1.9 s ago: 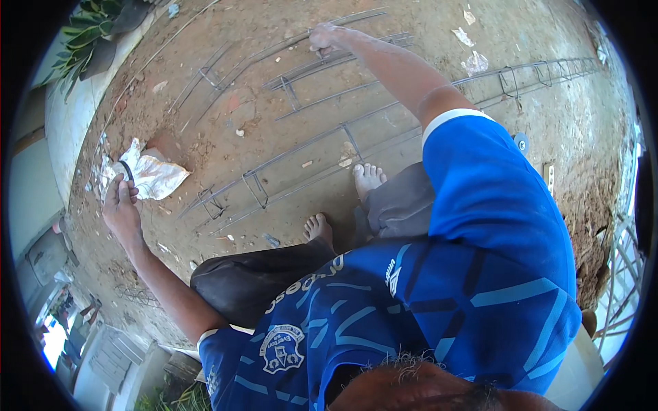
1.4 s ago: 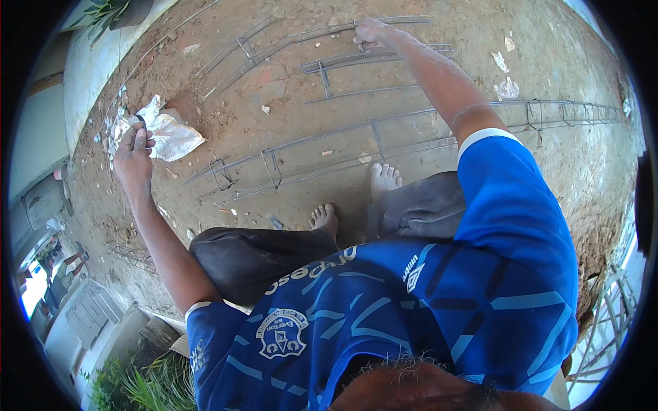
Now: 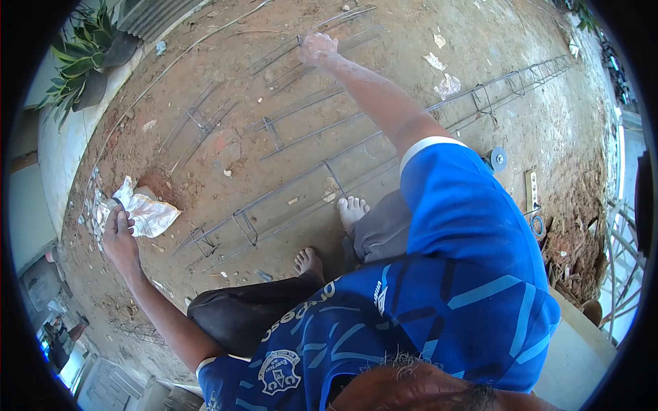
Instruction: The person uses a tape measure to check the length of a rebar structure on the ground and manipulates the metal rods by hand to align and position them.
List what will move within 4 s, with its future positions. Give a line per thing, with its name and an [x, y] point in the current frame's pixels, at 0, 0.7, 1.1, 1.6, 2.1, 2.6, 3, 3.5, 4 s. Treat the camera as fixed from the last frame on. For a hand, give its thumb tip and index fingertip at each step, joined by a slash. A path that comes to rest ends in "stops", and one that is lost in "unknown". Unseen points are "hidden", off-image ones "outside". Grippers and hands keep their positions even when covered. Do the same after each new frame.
left hand: [121, 214]/[120, 207] [121, 214]/[121, 208] [115, 215]/[112, 209] [117, 224]/[115, 217] [117, 225]/[116, 218] [118, 224]/[120, 218] [119, 227]/[122, 224] [124, 215]/[125, 214] [121, 216]/[121, 214]
right hand: [302, 52]/[308, 46] [226, 230]/[227, 224] [246, 318]/[240, 312] [254, 319]/[247, 314] [247, 316]/[241, 312] [248, 313]/[241, 308] [249, 156]/[251, 149] [253, 329]/[209, 343] [242, 297]/[216, 297]

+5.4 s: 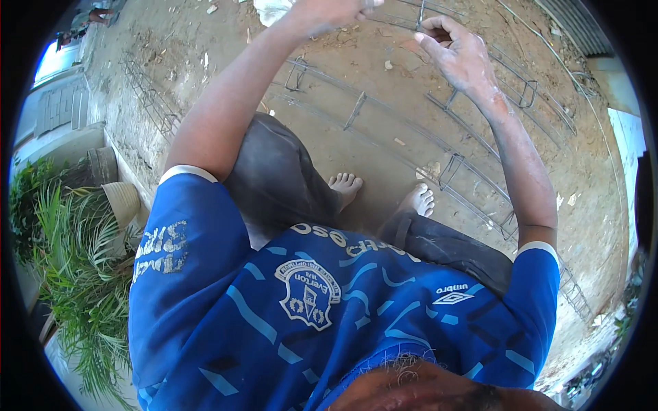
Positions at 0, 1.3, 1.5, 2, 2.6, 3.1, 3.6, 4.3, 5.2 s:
short rebar section with an end stirrup: [314, 85] [312, 82] [303, 81] [198, 54] outside outside [379, 1] [379, 9] [370, 4]
thin piece of binding wire: [437, 35] [544, 131] [541, 124] [557, 129] [556, 124] [544, 130] [533, 123] [527, 129] [522, 133]
left hand: outside/[364, 7] [276, 50]/[275, 56] [280, 53]/[281, 56] [199, 54]/[201, 53] outside outside [359, 3]/[360, 3] [380, 22]/[382, 18] [368, 9]/[370, 8]
right hand: [417, 46]/[426, 32] [532, 121]/[526, 115] [528, 115]/[522, 109] [547, 118]/[541, 110] [545, 115]/[538, 106] [534, 122]/[528, 115] [523, 118]/[516, 112] [515, 124]/[509, 117] [510, 128]/[503, 122]

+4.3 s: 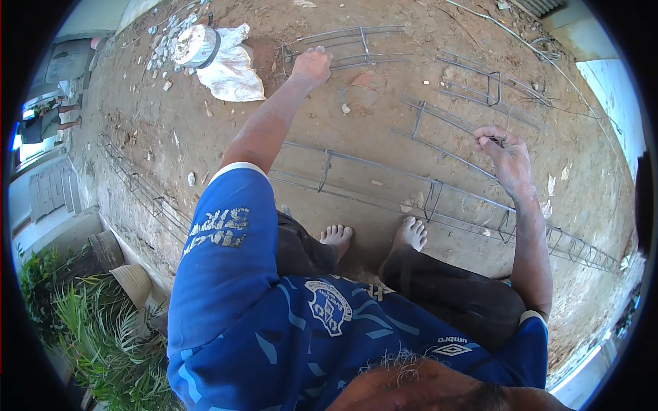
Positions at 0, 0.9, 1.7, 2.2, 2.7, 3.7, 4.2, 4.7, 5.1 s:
short rebar frame with a central tie: [364, 45] [364, 45] [364, 45] [364, 45] [364, 48] [364, 44] [360, 46] [343, 40] [349, 45]
short rebar section with an end stirrup: [319, 54] [306, 53] [319, 51] [317, 51] [319, 50] [322, 49] [311, 54] [294, 49] [293, 51]
thin piece of binding wire: [498, 141] [493, 146] [488, 148] [485, 148] [487, 160] [515, 166] [534, 275] hidden hidden
left hand: [325, 65]/[326, 60] [310, 55]/[311, 53] [325, 59]/[327, 54] [326, 58]/[327, 38] [311, 58]/[326, 23] [321, 63]/[333, 24] [324, 58]/[328, 29] [315, 30]/[315, 25] [309, 29]/[311, 25]
right hand: [484, 140]/[477, 133] [479, 146]/[472, 141] [475, 150]/[468, 145] [473, 150]/[466, 146] [475, 160]/[470, 157] [509, 166]/[503, 161] [531, 275]/[527, 267] [479, 316]/[476, 310] [473, 288]/[470, 282]

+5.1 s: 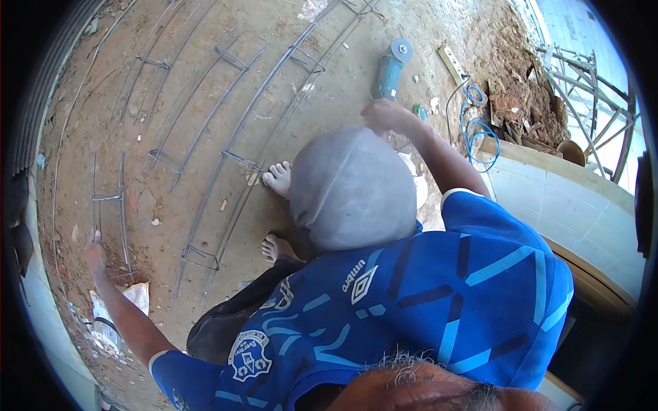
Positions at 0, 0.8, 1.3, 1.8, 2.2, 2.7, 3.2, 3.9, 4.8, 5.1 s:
short rebar frame with a central tie: [108, 198] [72, 173] [91, 163] [117, 166] [129, 196] [158, 276] [223, 237] [219, 202] [216, 208] [216, 208]
short rebar section with an end stirrup: [112, 245] [80, 231] [96, 224] [118, 230] [136, 245] [170, 314] [209, 275] [203, 247] [198, 246] [198, 246]
green tape measure: [419, 112] [419, 112] [433, 97] [276, 61] [178, 128] [173, 135] [143, 152] [173, 155] [171, 215] [139, 240]
left hand: [95, 229]/[93, 224] [59, 228]/[62, 224] [73, 205]/[75, 203] [99, 205]/[101, 201] [116, 224]/[120, 222] [143, 304]/[146, 300] [192, 252]/[191, 246] [188, 218]/[184, 210] [160, 230]/[140, 211] [131, 251]/[123, 237]
right hand: [372, 118]/[365, 119] [426, 93]/[432, 95] [427, 95]/[430, 97] [313, 23]/[270, 41] [200, 80]/[186, 96] [205, 111]/[184, 100] [142, 161]/[132, 157] [173, 149]/[170, 136] [204, 198]/[162, 200] [170, 250]/[126, 238]

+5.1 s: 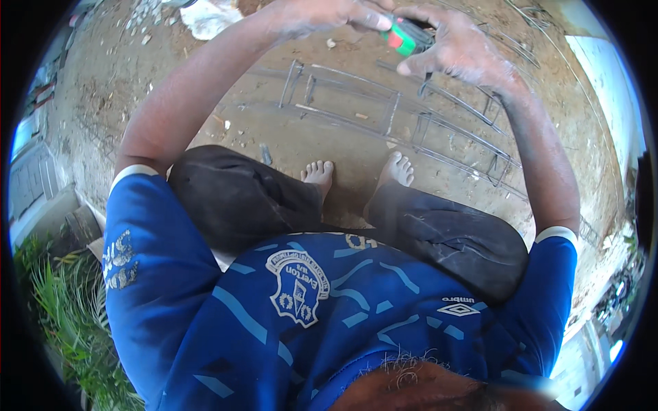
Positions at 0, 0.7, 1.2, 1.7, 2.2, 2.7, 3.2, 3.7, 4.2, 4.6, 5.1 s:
green tape measure: [406, 37] [387, 41] [461, 107] [473, 118] [471, 122] [468, 120] [472, 124] [474, 125] [481, 122] [472, 108] [433, 75]
left hand: [387, 23]/[387, 13] [366, 17]/outside [269, 48]/[274, 42] [277, 56]/[283, 52] [282, 57]/[289, 52] [276, 54]/[278, 49] [274, 54]/[277, 48] [277, 54]/[278, 50] [279, 38]/[279, 35] [307, 27]/[304, 28] [389, 42]/[386, 41]
right hand: [408, 75]/[396, 19] [414, 81]/[403, 26] [470, 132]/[450, 93] [481, 137]/[464, 112] [482, 136]/[462, 112] [469, 141]/[456, 110] [474, 146]/[460, 118] [476, 147]/[462, 118] [488, 142]/[467, 113] [468, 127]/[453, 98] [432, 90]/[427, 66]

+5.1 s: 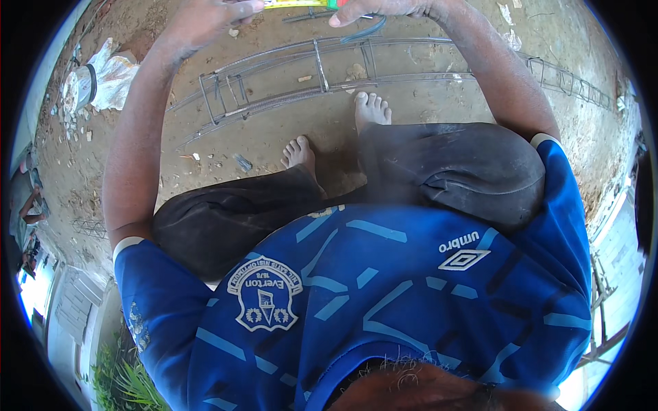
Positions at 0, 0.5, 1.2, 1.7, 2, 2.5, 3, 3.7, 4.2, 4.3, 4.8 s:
short rebar section with an end stirrup: [250, 84] [250, 84] [251, 85] [253, 86] [251, 84] [252, 83] [255, 84] [190, 105] [78, 172] [67, 182] [134, 82]
green tape measure: [335, 4] [416, 10] [412, 23] [381, 29] [377, 27] [378, 27] [380, 33] [389, 24] [392, 27] [385, 10] outside
left hand: [262, 4]/[262, 5] [189, 73]/[192, 58] [206, 72]/[210, 58] [194, 99]/[190, 103] [210, 95]/[213, 93] [217, 92]/[220, 89] [219, 96]/[221, 91] [156, 111]/[160, 101] [51, 201]/[52, 189] [38, 206]/[39, 193] [87, 112]/[93, 94]
right hand: [343, 21]/outside [416, 23]/[413, 1] [402, 37]/[395, 25] [371, 43]/[374, 35] [368, 42]/[372, 35] [368, 42]/[372, 34] [376, 45]/[370, 34] [388, 46]/[376, 41] [391, 36]/[390, 27] [414, 31]/[405, 22] outside

